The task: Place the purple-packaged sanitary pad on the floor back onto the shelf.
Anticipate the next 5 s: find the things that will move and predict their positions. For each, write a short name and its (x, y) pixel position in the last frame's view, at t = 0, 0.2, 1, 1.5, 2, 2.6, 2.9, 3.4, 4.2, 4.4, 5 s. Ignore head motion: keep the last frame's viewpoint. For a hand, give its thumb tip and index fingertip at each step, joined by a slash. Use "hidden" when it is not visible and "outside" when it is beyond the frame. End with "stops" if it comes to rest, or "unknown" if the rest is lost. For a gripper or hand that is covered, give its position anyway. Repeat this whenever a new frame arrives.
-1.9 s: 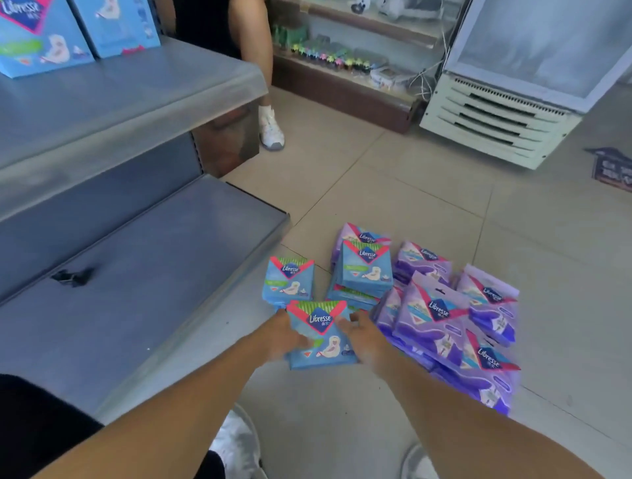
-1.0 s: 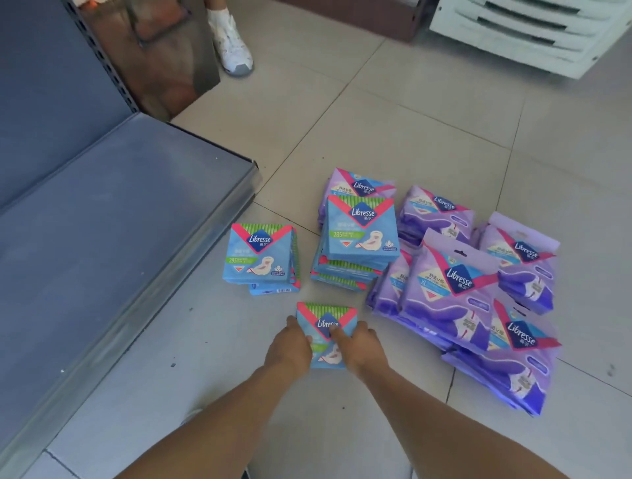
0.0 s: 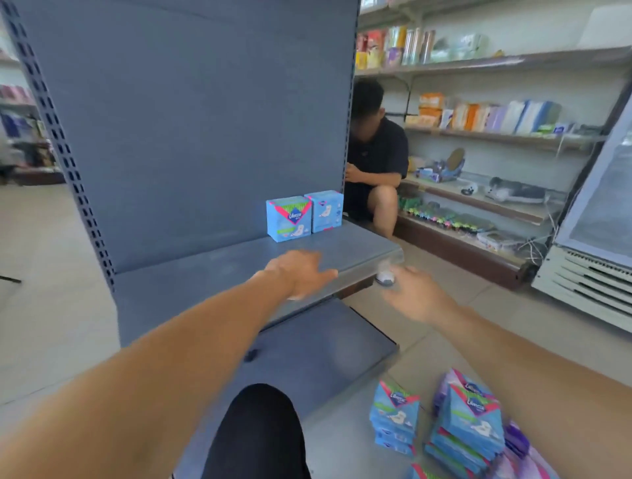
blue Libresse pad pack: (289, 218) (289, 218) (293, 218) (287, 225) (293, 212) (418, 286) hidden hidden hidden hidden hidden
blue Libresse pad pack: (325, 210) (325, 210) (326, 211) (331, 218) (319, 224) (436, 322) (463, 430) outside outside stops
left hand: (335, 270)/(318, 258) (297, 234)/(282, 212) (286, 227)/(274, 216) (273, 225)/(265, 218) (289, 217)/(290, 210) (416, 304)/(414, 303) (436, 420)/(441, 412) (420, 476)/outside (423, 464)/(415, 453) (419, 445)/(413, 435) (342, 283)/(334, 277)
right hand: (383, 290)/(388, 267) (358, 250)/(372, 236) (325, 214)/(332, 204) (342, 212)/(346, 209) (334, 216)/(333, 210) (457, 317)/(461, 322) (482, 420)/(481, 442) outside (458, 473)/outside (470, 465)/(481, 471) (395, 305)/(400, 305)

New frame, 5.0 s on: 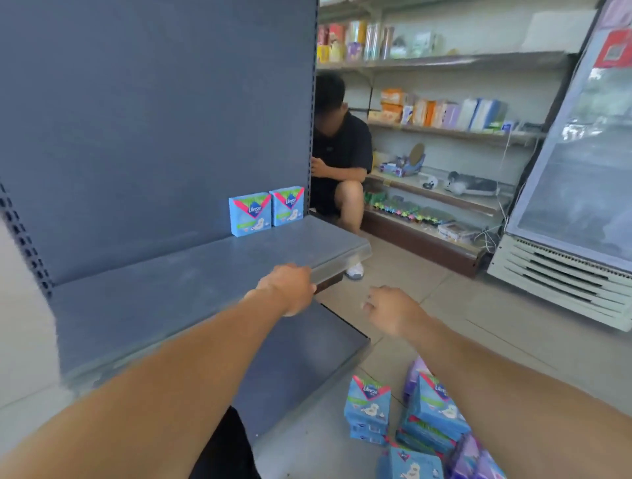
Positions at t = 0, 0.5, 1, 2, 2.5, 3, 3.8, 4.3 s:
blue Libresse pad pack: (251, 213) (251, 213) (251, 213) (253, 213) (305, 221) (428, 235) hidden hidden
blue Libresse pad pack: (287, 205) (287, 205) (287, 205) (300, 206) (340, 217) (470, 247) outside outside
left hand: (312, 282)/(304, 277) (256, 233)/(249, 220) (240, 223)/(227, 198) (239, 206)/(234, 203) (302, 205)/(307, 195) (443, 243)/(438, 229) outside outside
right hand: (365, 301)/(370, 301) (302, 237)/(308, 229) (289, 208)/(297, 208) (315, 199)/(315, 197) (359, 213)/(357, 210) (494, 248)/(501, 248) outside outside

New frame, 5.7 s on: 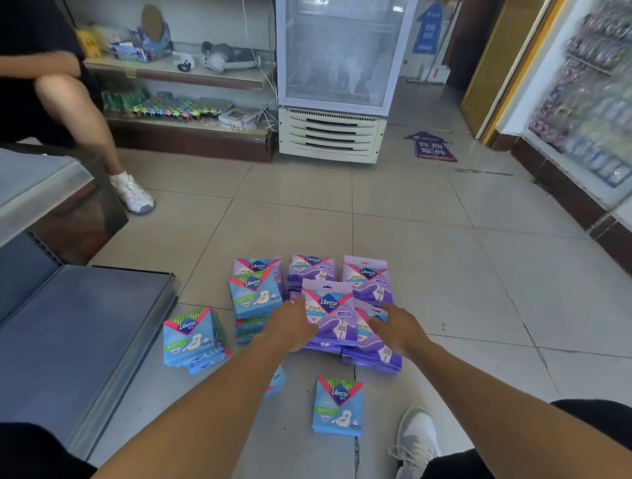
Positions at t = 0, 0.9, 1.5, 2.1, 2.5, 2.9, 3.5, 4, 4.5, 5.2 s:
purple Libresse pad pack: (329, 311) (328, 307) (376, 311) (368, 262) (168, 163) hidden hidden hidden hidden hidden
purple Libresse pad pack: (291, 317) (291, 317) (316, 329) (306, 266) (125, 186) outside hidden hidden hidden hidden
left hand: (315, 324)/(303, 300) (316, 308)/(298, 313) (318, 325)/(300, 316) (297, 265)/(294, 260) (99, 180)/(90, 177) unknown
right hand: (364, 317)/(376, 311) (332, 314)/(341, 312) (385, 315)/(386, 317) (382, 272)/(381, 273) (218, 183)/(217, 177) outside unknown

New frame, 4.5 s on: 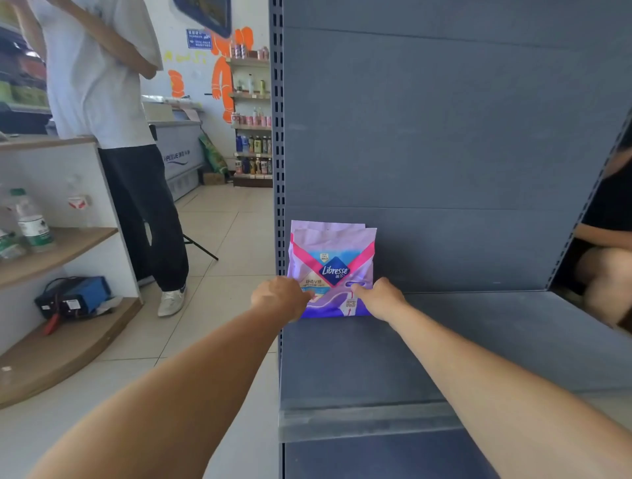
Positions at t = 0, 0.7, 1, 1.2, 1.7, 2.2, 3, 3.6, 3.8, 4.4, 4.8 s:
purple Libresse pad pack: (333, 273) (331, 232) stops
purple Libresse pad pack: outside outside outside outside outside outside outside outside outside (300, 271) (296, 265)
purple Libresse pad pack: hidden hidden hidden hidden hidden hidden hidden outside outside (370, 274) (354, 274)
left hand: (311, 292)/(291, 292) outside outside outside outside outside outside outside outside (303, 285)/(327, 281) (319, 304)/(317, 285)
right hand: (353, 284)/(370, 290) outside outside unknown

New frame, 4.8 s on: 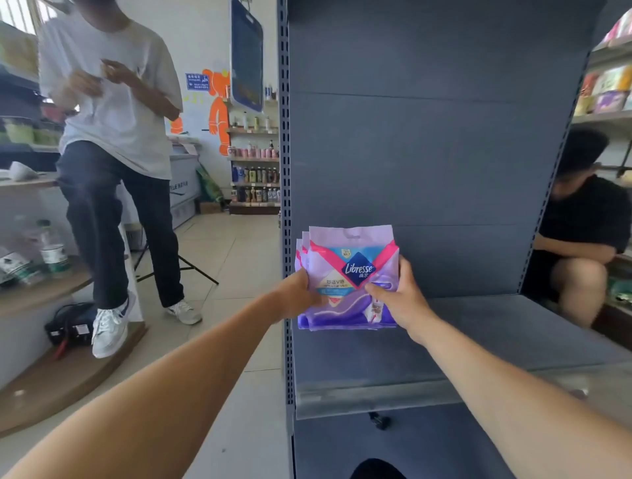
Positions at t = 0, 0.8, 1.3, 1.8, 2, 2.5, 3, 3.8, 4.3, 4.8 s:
purple Libresse pad pack: (353, 277) (333, 302) stops
left hand: (325, 302)/(323, 288) (312, 327)/(300, 295) (307, 343)/(293, 338) (482, 379)/(489, 355) (609, 445)/(627, 424) outside outside outside outside outside
right hand: (362, 282)/(381, 260) (343, 313)/(356, 287) (359, 330)/(377, 317) (514, 376)/(515, 362) outside unknown

